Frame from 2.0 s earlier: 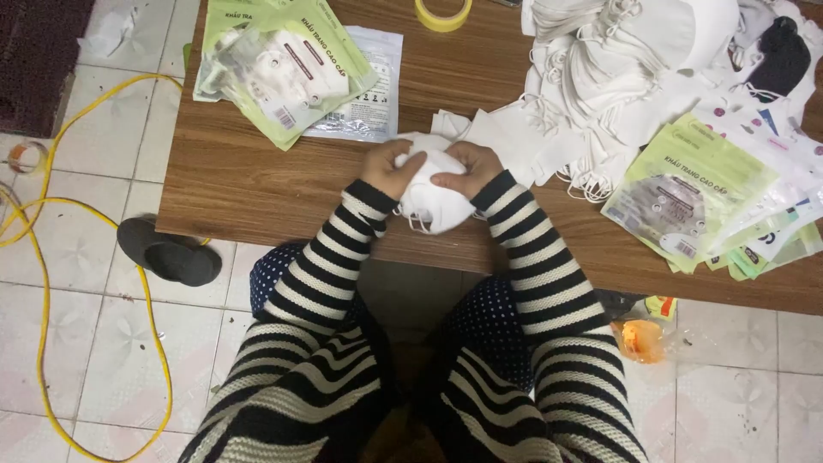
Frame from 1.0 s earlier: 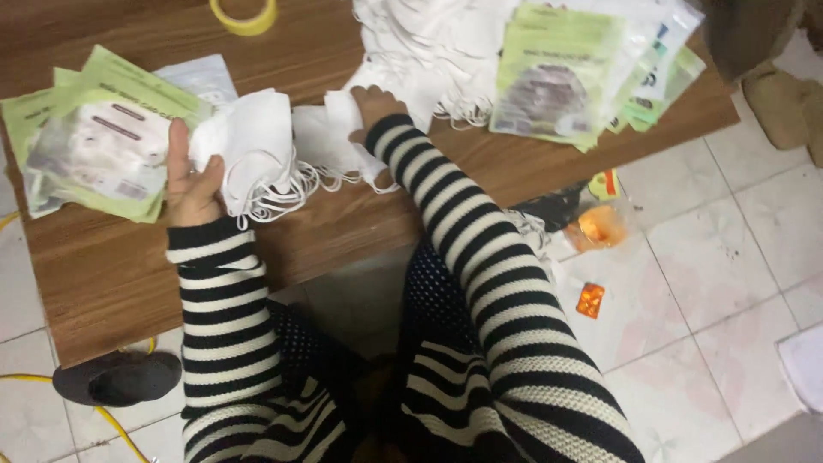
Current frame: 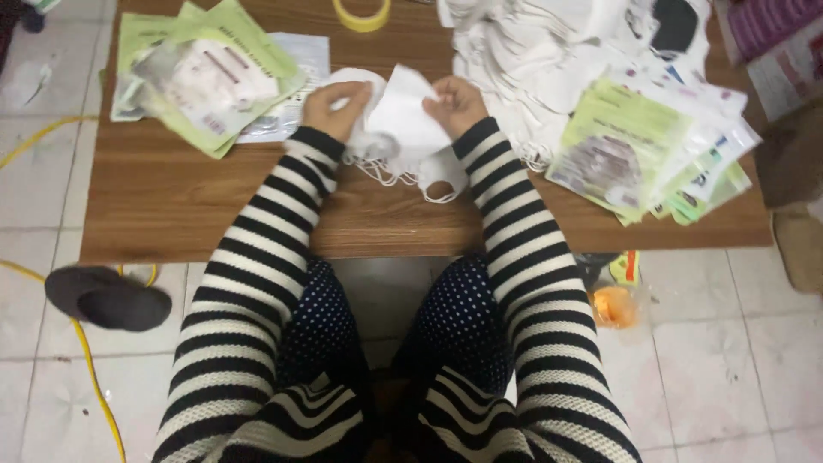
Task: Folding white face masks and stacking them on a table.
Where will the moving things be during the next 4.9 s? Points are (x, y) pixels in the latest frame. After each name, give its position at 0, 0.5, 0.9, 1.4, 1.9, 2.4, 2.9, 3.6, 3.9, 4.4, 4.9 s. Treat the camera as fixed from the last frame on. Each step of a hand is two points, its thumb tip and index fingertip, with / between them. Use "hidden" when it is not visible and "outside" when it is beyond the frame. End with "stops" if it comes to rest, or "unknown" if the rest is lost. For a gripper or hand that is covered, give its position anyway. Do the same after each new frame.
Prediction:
stack of white face masks: (360, 113) (368, 119) (379, 139) (376, 139) (370, 143) (370, 150) (381, 148) (369, 145) (379, 154) (375, 148) (337, 118)
white face mask: hidden hidden (439, 100) (435, 104) (421, 96) hidden hidden hidden hidden hidden hidden
white face mask: hidden hidden hidden hidden hidden hidden (437, 109) (398, 139) hidden hidden hidden
white face mask: hidden hidden hidden hidden hidden hidden hidden hidden hidden (435, 119) (408, 129)
left hand: (367, 93)/(364, 89) (336, 93)/(336, 91) (357, 114)/(360, 114) (354, 115)/(360, 117) (351, 114)/(352, 116) (359, 119)/(359, 127) (362, 117)/(361, 125) (359, 117)/(359, 123) (363, 121)/(363, 128) (352, 127)/(346, 122) (305, 103)/(308, 104)
right hand: (426, 103)/(432, 97) (434, 130)/(449, 99) (431, 125)/(448, 97) (432, 128)/(448, 104) (444, 75)/(447, 73) (381, 133)/(389, 124) (432, 135)/(450, 100) (405, 116)/(412, 107) (388, 134)/(398, 127) (441, 145)/(443, 108) (435, 119)/(437, 110)

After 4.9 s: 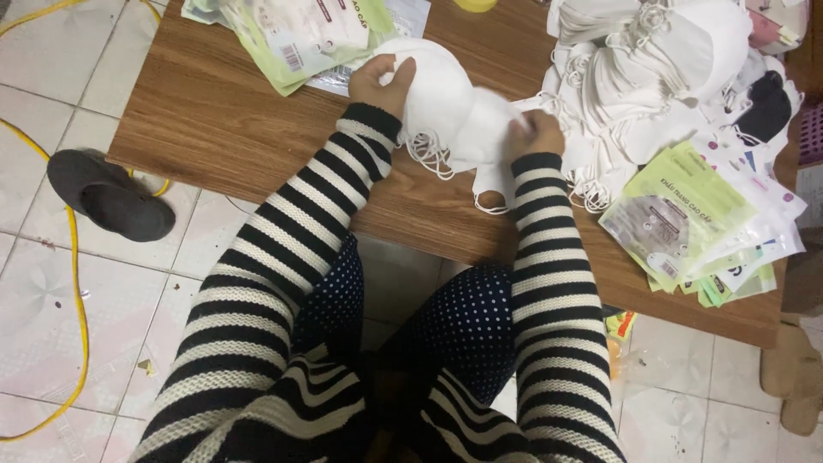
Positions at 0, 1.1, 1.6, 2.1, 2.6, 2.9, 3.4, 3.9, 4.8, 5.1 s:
stack of white face masks: (432, 93) (439, 92) (439, 92) (446, 101) (451, 139) (443, 142) (444, 146) (447, 123) (440, 125) (440, 122)
white face mask: hidden (523, 127) (524, 122) (510, 104) (516, 115) (514, 107) hidden hidden hidden hidden
left hand: (408, 65)/(408, 67) (412, 63)/(400, 56) (412, 65)/(409, 63) (421, 74)/(417, 69) (445, 107)/(444, 104) (423, 109)/(422, 94) (437, 120)/(445, 80) (419, 97)/(431, 87) (430, 99)/(434, 98) (430, 92)/(433, 92)
right hand: (517, 125)/(523, 117) (470, 156)/(485, 123) (466, 152)/(485, 122) (519, 125)/(529, 115) (544, 121)/(550, 115) (541, 120)/(560, 110) (463, 133)/(467, 130) (520, 148)/(556, 117) (544, 124)/(550, 123) (549, 122)/(555, 123)

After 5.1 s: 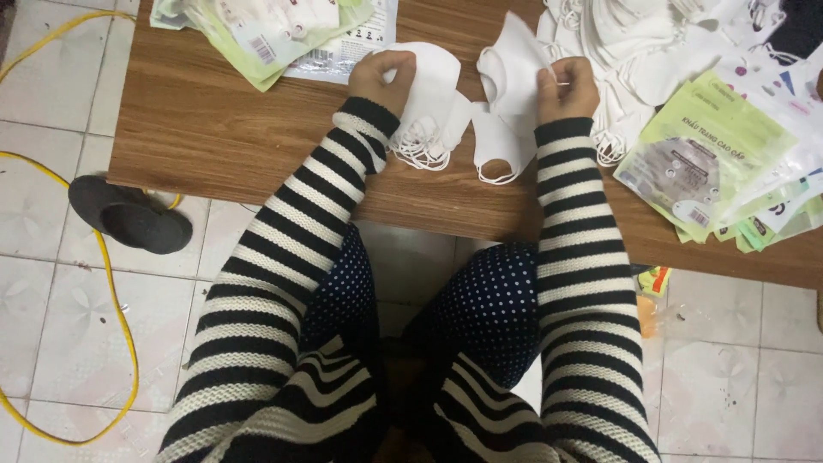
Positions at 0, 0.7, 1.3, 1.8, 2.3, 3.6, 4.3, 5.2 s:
stack of white face masks: (426, 94) (437, 106) (428, 98) (424, 93) (422, 101) (432, 93) (454, 115) (442, 105)
white face mask: hidden (516, 81) (545, 51) (515, 93) (477, 96) hidden hidden hidden
left hand: (409, 63)/(413, 62) (418, 71)/(420, 79) (402, 64)/(409, 67) (395, 58)/(405, 60) (417, 68)/(414, 90) (394, 57)/(400, 61) (458, 105)/(467, 104) (406, 55)/(420, 66)
right hand: (548, 72)/(554, 72) (503, 121)/(523, 93) (563, 77)/(567, 46) (554, 83)/(553, 78) (516, 82)/(510, 81) (588, 60)/(602, 32) (481, 75)/(474, 99) (479, 99)/(473, 94)

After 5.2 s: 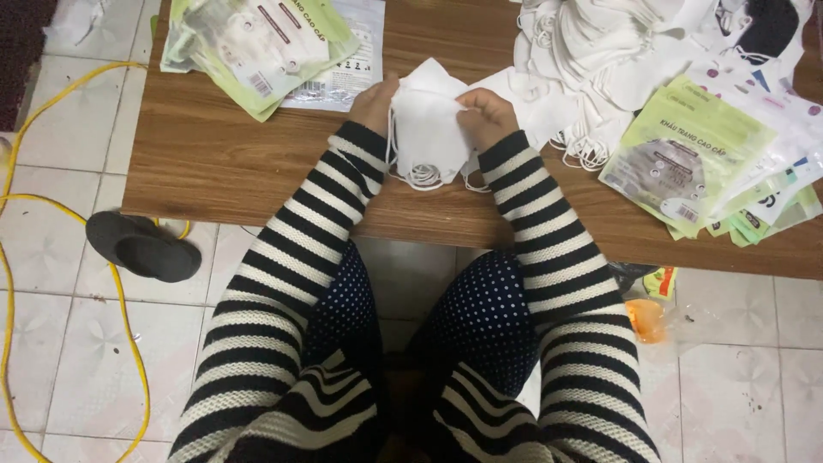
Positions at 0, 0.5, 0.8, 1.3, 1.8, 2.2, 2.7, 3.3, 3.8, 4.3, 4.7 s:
stack of white face masks: (428, 122) (418, 106) (428, 112) (417, 103) (422, 122) (429, 121) (440, 105) (423, 118) (421, 123) (435, 94) (404, 104)
left hand: (390, 78)/(406, 88) (389, 82)/(390, 76) (417, 101)/(406, 60) (387, 90)/(388, 66) (388, 71)/(400, 95) (378, 69)/(408, 88) (386, 72)/(409, 80) (378, 69)/(415, 87) (410, 118)/(410, 100) (408, 91)/(404, 64) (376, 64)/(386, 76)
right hand: (462, 114)/(455, 110) (456, 101)/(458, 94) (438, 115)/(452, 79) (472, 125)/(450, 70) (431, 152)/(440, 117) (441, 143)/(448, 124) (457, 117)/(462, 107) (448, 101)/(445, 82) (461, 108)/(482, 61) (445, 104)/(458, 80) (425, 120)/(418, 105)

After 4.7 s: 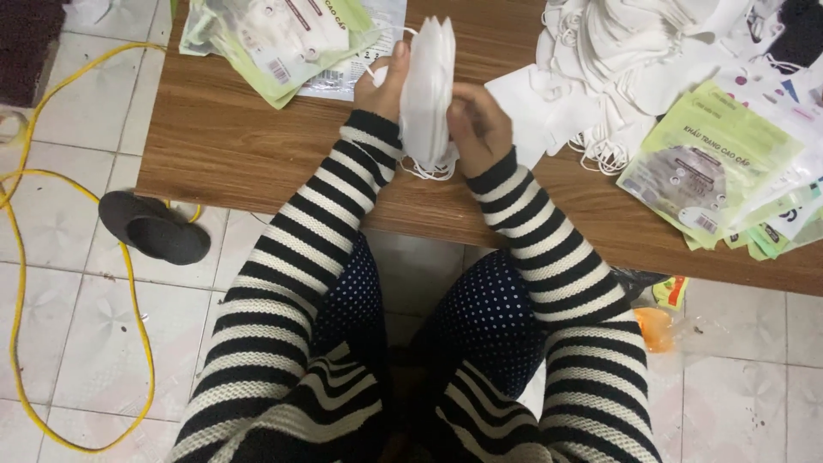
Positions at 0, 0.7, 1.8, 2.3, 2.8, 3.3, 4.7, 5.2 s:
stack of white face masks: (428, 90) (436, 97) (432, 86) (447, 104) (442, 99) (447, 105) (460, 100) (460, 97)
left hand: (401, 48)/(410, 62) (414, 54)/(409, 65) (399, 47)/(398, 64) (434, 70)/(429, 71) (422, 62)/(417, 71) (436, 84)/(426, 73) (452, 116)/(435, 62) (451, 113)/(430, 60)
right hand: (450, 107)/(444, 91) (466, 97)/(473, 88) (470, 93)/(475, 63) (465, 102)/(482, 60) (482, 92)/(483, 77) (484, 88)/(494, 91) (515, 71)/(514, 77) (489, 84)/(500, 77)

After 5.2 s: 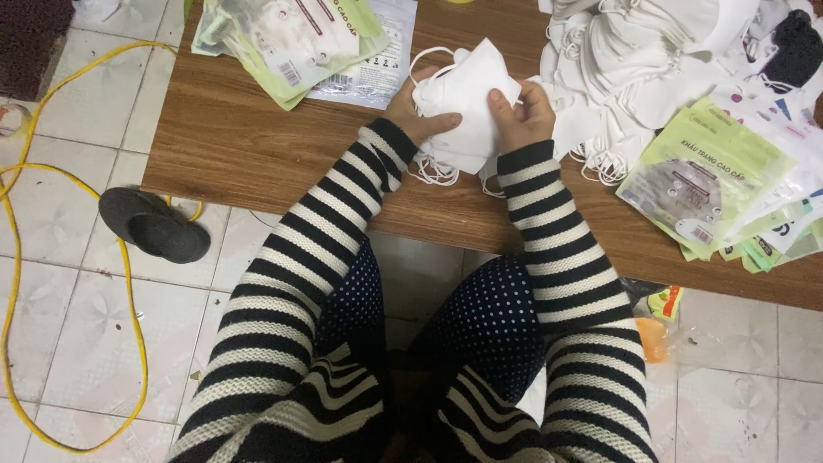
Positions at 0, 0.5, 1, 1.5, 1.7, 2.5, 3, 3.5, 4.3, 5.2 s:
stack of white face masks: (465, 105) (464, 109) (464, 109) (465, 121) (465, 109) (454, 132) (500, 183) (549, 188) (514, 164) (346, 179)
green mask packet: (703, 177) (703, 177) (703, 177) (703, 177) (703, 177) (703, 177) (703, 177) (615, 172) (282, 192) (265, 165)
left hand: (456, 121)/(437, 69) (459, 114)/(437, 68) (446, 123)/(444, 55) (468, 143)/(454, 64) (458, 132)/(441, 59) (434, 171)/(433, 102) (475, 158)/(492, 129) (548, 148)/(545, 108) (234, 163)/(226, 161) (293, 178)/(293, 172)
right hand: (494, 94)/(505, 87) (484, 103)/(493, 93) (471, 126)/(506, 65) (467, 147)/(481, 125) (471, 134)/(489, 111) (469, 161)/(475, 141) (501, 206)/(512, 207) (541, 199)/(568, 171) (512, 195)/(519, 180) (353, 194)/(366, 187)

